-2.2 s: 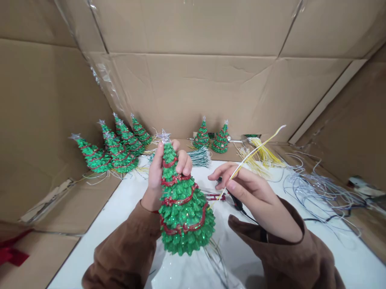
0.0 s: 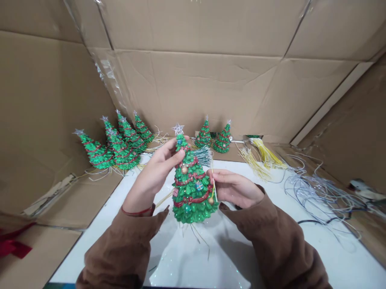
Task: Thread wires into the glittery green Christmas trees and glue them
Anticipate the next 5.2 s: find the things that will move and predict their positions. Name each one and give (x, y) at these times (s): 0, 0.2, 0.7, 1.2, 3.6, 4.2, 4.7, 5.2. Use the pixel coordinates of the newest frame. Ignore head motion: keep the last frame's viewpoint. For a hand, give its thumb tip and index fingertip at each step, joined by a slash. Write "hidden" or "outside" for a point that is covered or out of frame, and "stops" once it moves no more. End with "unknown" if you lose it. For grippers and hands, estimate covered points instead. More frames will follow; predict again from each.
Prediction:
glittery green Christmas tree: (191, 185) (188, 195) (180, 194) (182, 190) (180, 173) (185, 178) (196, 185) (197, 185)
yellow LED wire: (213, 177) (213, 184) (226, 165) (236, 153) (181, 174) hidden hidden hidden
left hand: (188, 152)/(190, 140) (183, 146)/(186, 140) (169, 133)/(177, 141) (179, 139)/(178, 146) (171, 142)/(173, 148) (171, 141)/(180, 151) (188, 146)/(196, 159) (189, 148)/(195, 160)
right hand: (211, 175)/(212, 184) (209, 182)/(210, 187) (223, 168)/(216, 177) (218, 177)/(211, 185) (213, 240)/(223, 247) (222, 226)/(228, 225) (213, 186)/(214, 192) (211, 190)/(213, 196)

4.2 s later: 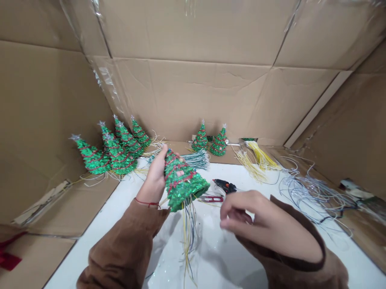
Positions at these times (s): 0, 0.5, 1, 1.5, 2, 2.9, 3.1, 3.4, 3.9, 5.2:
glittery green Christmas tree: (182, 181) (193, 189) (193, 188) (196, 190) (197, 193) (199, 201) (199, 206) (198, 210) (195, 214) (200, 210)
left hand: (168, 145)/(177, 155) (184, 150)/(192, 162) (186, 152)/(192, 163) (187, 155)/(193, 165) (188, 155)/(193, 165) (194, 165)/(197, 175) (196, 173)/(199, 182) (196, 178)/(200, 187) (196, 181)/(197, 187) (205, 208)/(204, 212)
right hand: (217, 226)/(223, 226) (208, 188)/(209, 194) (207, 192)/(208, 198) (211, 188)/(211, 196) (207, 186)/(206, 192) (215, 205)/(211, 204) (214, 211)/(213, 212) (210, 215)/(212, 219) (207, 220)/(207, 222) (234, 199)/(242, 209)

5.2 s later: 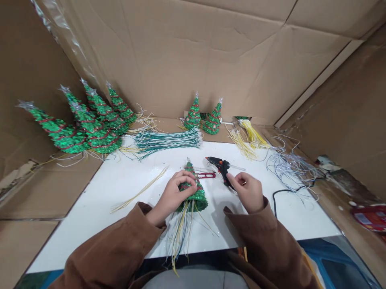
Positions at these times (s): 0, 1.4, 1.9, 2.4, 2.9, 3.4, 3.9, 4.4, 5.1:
black hot glue gun: (221, 167) (229, 202) (229, 202) (227, 200) (236, 175) stops
left hand: (197, 186)/(195, 190) (196, 188)/(195, 192) (196, 188)/(195, 192) (196, 189)/(195, 192) (196, 187)/(195, 192) (198, 187)/(196, 191) (198, 190)/(196, 187) (200, 200)/(197, 188) (199, 199)/(197, 191)
right hand: (226, 176)/(232, 185) (225, 204)/(226, 204) (226, 205)/(226, 205) (225, 200)/(227, 202) (229, 180)/(236, 181) (200, 214)/(201, 216) (197, 207)/(194, 210) (197, 211)/(200, 229) (197, 209)/(201, 227)

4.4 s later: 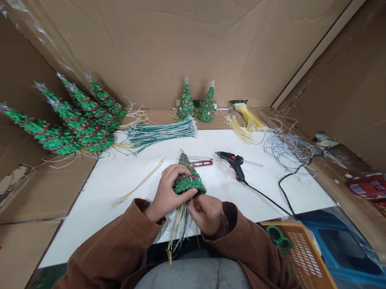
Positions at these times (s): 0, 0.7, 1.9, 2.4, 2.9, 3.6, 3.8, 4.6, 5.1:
right hand: (193, 199)/(197, 214) (193, 197)/(198, 212) (193, 195)/(194, 207) (195, 195)/(195, 207) (194, 194)/(195, 207) (193, 194)/(195, 207) (193, 196)/(194, 208) (195, 203)/(197, 214) (195, 205)/(199, 216)

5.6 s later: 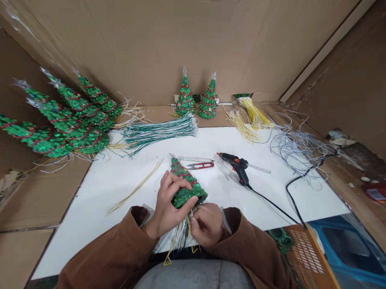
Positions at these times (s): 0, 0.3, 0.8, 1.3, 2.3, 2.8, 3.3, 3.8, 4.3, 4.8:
glittery green Christmas tree: (185, 183) (185, 183) (185, 183) (185, 181) (184, 191) (187, 198) (186, 197) (184, 196) (188, 207) (188, 207)
yellow LED wire: (138, 187) (138, 187) (138, 187) (138, 187) (138, 187) (138, 187) (138, 187) (138, 187) (124, 197) (117, 196)
left hand: (194, 196)/(191, 191) (193, 196)/(190, 187) (194, 195)/(191, 191) (194, 194)/(191, 189) (181, 180)/(179, 168) (182, 190)/(180, 170) (186, 188)/(180, 174) (173, 173)/(170, 166) (156, 164)/(158, 168) (145, 160)/(147, 158)
right hand: (194, 217)/(198, 230) (191, 213)/(193, 223) (192, 212)/(196, 224) (195, 212)/(198, 225) (203, 200)/(199, 187) (209, 209)/(217, 211) (205, 208)/(210, 208) (207, 202)/(210, 197) (220, 208)/(213, 196) (233, 206)/(227, 196)

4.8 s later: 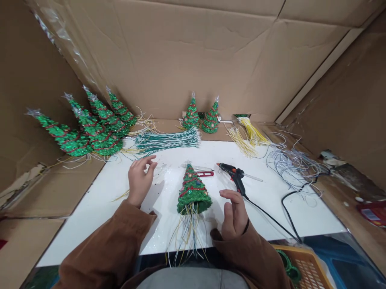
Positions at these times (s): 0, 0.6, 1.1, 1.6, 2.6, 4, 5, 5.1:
yellow LED wire: (126, 193) (145, 180) (191, 163) (228, 174) (216, 171) (210, 170) (210, 174) (210, 175)
left hand: (156, 162)/(157, 161) (164, 174)/(164, 173) (156, 171)/(159, 171) (193, 187)/(203, 186) (206, 187)/(204, 187) (198, 208)/(197, 187) (201, 187)/(202, 188) (200, 187)/(201, 189)
right hand: (228, 206)/(223, 196) (177, 178)/(176, 175) (224, 159)/(223, 165) (251, 168)/(247, 176) (209, 172)/(206, 177) (202, 173)/(202, 182) (216, 187)/(218, 198) (208, 198)/(211, 209)

